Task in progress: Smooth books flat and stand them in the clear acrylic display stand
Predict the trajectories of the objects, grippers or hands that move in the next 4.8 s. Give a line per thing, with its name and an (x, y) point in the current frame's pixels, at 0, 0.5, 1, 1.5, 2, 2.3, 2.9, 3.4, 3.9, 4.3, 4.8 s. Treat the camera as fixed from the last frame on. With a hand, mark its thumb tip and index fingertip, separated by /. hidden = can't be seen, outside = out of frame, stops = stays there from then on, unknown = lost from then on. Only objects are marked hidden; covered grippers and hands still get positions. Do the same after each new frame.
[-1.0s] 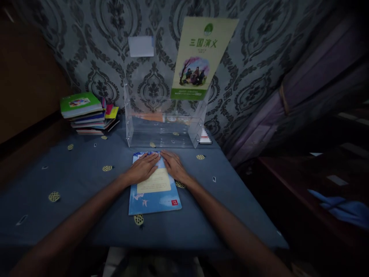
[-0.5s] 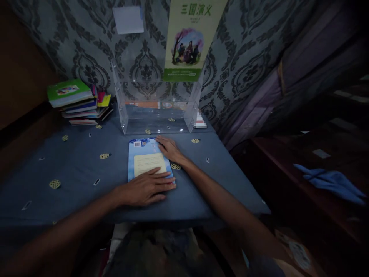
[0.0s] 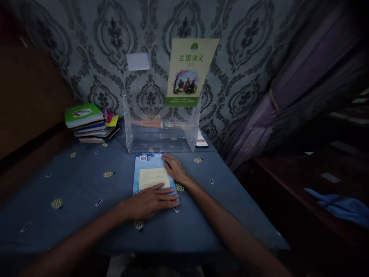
left hand: (162, 207)/(181, 206) (163, 203)/(179, 202) (155, 184)/(162, 179) (140, 174)/(143, 165) (137, 216)/(148, 204) (137, 214)/(148, 204) (136, 213)/(147, 202) (136, 214)/(147, 204) (141, 213)/(151, 201) (155, 196)/(161, 190) (150, 163)/(153, 159)
right hand: (164, 163)/(159, 157) (166, 169)/(160, 163) (178, 205)/(170, 192) unknown

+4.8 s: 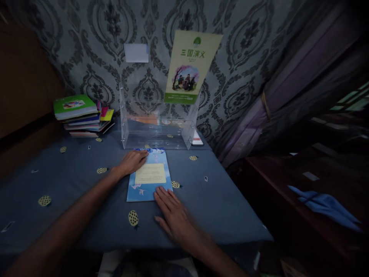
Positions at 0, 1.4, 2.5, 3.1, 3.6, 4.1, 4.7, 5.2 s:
blue fairy-tale book: (150, 174) (150, 174) (150, 174) (150, 174) (150, 174) (150, 174) (150, 174) (147, 184)
left hand: (146, 159)/(149, 155) (145, 159)/(150, 154) (133, 245)/(145, 213) (133, 169)/(137, 159) (136, 165)/(139, 156) (136, 165)/(139, 157) (132, 166)/(139, 158) (124, 180)/(143, 177)
right hand: (157, 215)/(151, 193) (159, 214)/(151, 193) (163, 246)/(152, 222) (138, 178)/(134, 165) (156, 163)/(157, 154) (158, 190)/(158, 172) (158, 211)/(157, 184) (158, 209)/(156, 185)

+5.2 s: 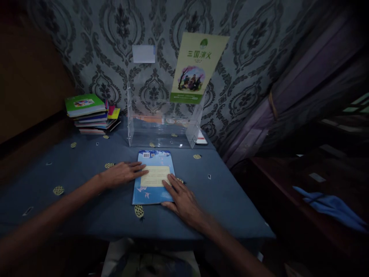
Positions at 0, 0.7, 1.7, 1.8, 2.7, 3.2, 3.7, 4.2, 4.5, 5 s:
blue fairy-tale book: (155, 176) (151, 174) (150, 169) (151, 169) (148, 169) (153, 177) stops
left hand: (131, 174)/(149, 172) (152, 169)/(153, 164) (171, 174)/(167, 173) (170, 173)/(167, 173) (172, 177)/(170, 169) (170, 184)/(170, 169) (160, 208)/(164, 193) (160, 203)/(163, 196) (160, 205)/(164, 196) (147, 173)/(152, 166)
right hand: (163, 203)/(161, 181) (150, 206)/(150, 187) (190, 158)/(183, 158) (190, 158)/(183, 158) (179, 167)/(172, 164) (172, 163)/(166, 158) (168, 164)/(164, 157) (170, 178)/(165, 171) (169, 193)/(166, 177) (168, 207)/(164, 182)

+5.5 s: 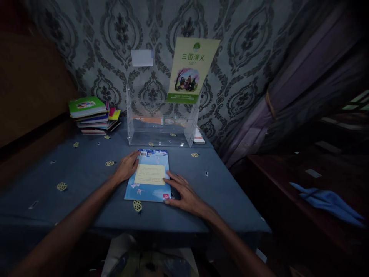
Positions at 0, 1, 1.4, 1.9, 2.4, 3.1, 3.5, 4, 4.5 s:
blue fairy-tale book: (150, 175) (154, 183) (168, 171) (164, 155) (159, 172) stops
left hand: (137, 159)/(141, 152) (133, 178)/(140, 172) (143, 164)/(144, 163) (148, 150)/(146, 144) (147, 168)/(145, 165) (151, 162)/(153, 157) (162, 158)/(166, 152) (158, 152)/(168, 153) (158, 153)/(166, 154)
right hand: (164, 202)/(162, 179) (168, 206)/(164, 185) (181, 194)/(175, 175) (182, 149)/(181, 144) (169, 161)/(169, 160) (172, 162)/(172, 154) (173, 161)/(172, 153) (176, 160)/(172, 152) (177, 159)/(173, 152)

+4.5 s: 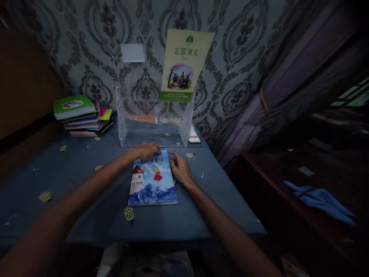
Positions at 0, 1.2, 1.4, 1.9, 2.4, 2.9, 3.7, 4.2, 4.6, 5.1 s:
blue fairy-tale book: (152, 176) (153, 176) (153, 175) (153, 175) (151, 175) (149, 179) (149, 183) (151, 185) stops
left hand: (152, 154)/(161, 155) (151, 192)/(167, 188) (154, 192)/(167, 189) (154, 193)/(166, 190) (134, 200)/(149, 196) (125, 205)/(137, 200) (125, 206)/(136, 198) (150, 213)/(157, 201) (170, 207)/(179, 199) (174, 210)/(181, 203)
right hand: (171, 160)/(168, 153) (171, 168)/(163, 165) (173, 179)/(165, 175) (174, 203)/(164, 198) (172, 204)/(164, 199) (171, 206)/(163, 202) (169, 209)/(163, 206) (172, 208)/(165, 203) (180, 195)/(174, 182) (178, 200)/(170, 195)

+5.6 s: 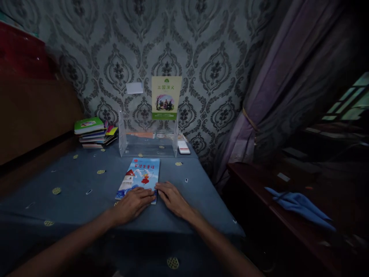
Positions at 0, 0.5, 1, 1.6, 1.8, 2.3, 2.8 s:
left hand: (149, 202)/(158, 199) (152, 197)/(158, 196) (149, 166)/(151, 160) (136, 164)/(138, 159) (134, 166)/(136, 161) (137, 169)/(138, 165) (137, 167)/(137, 159)
right hand: (160, 193)/(154, 187) (159, 164)/(155, 161) (159, 163)/(155, 159) (153, 174)/(154, 165) (149, 190)/(150, 175) (152, 196)/(153, 179) (157, 172)/(157, 167)

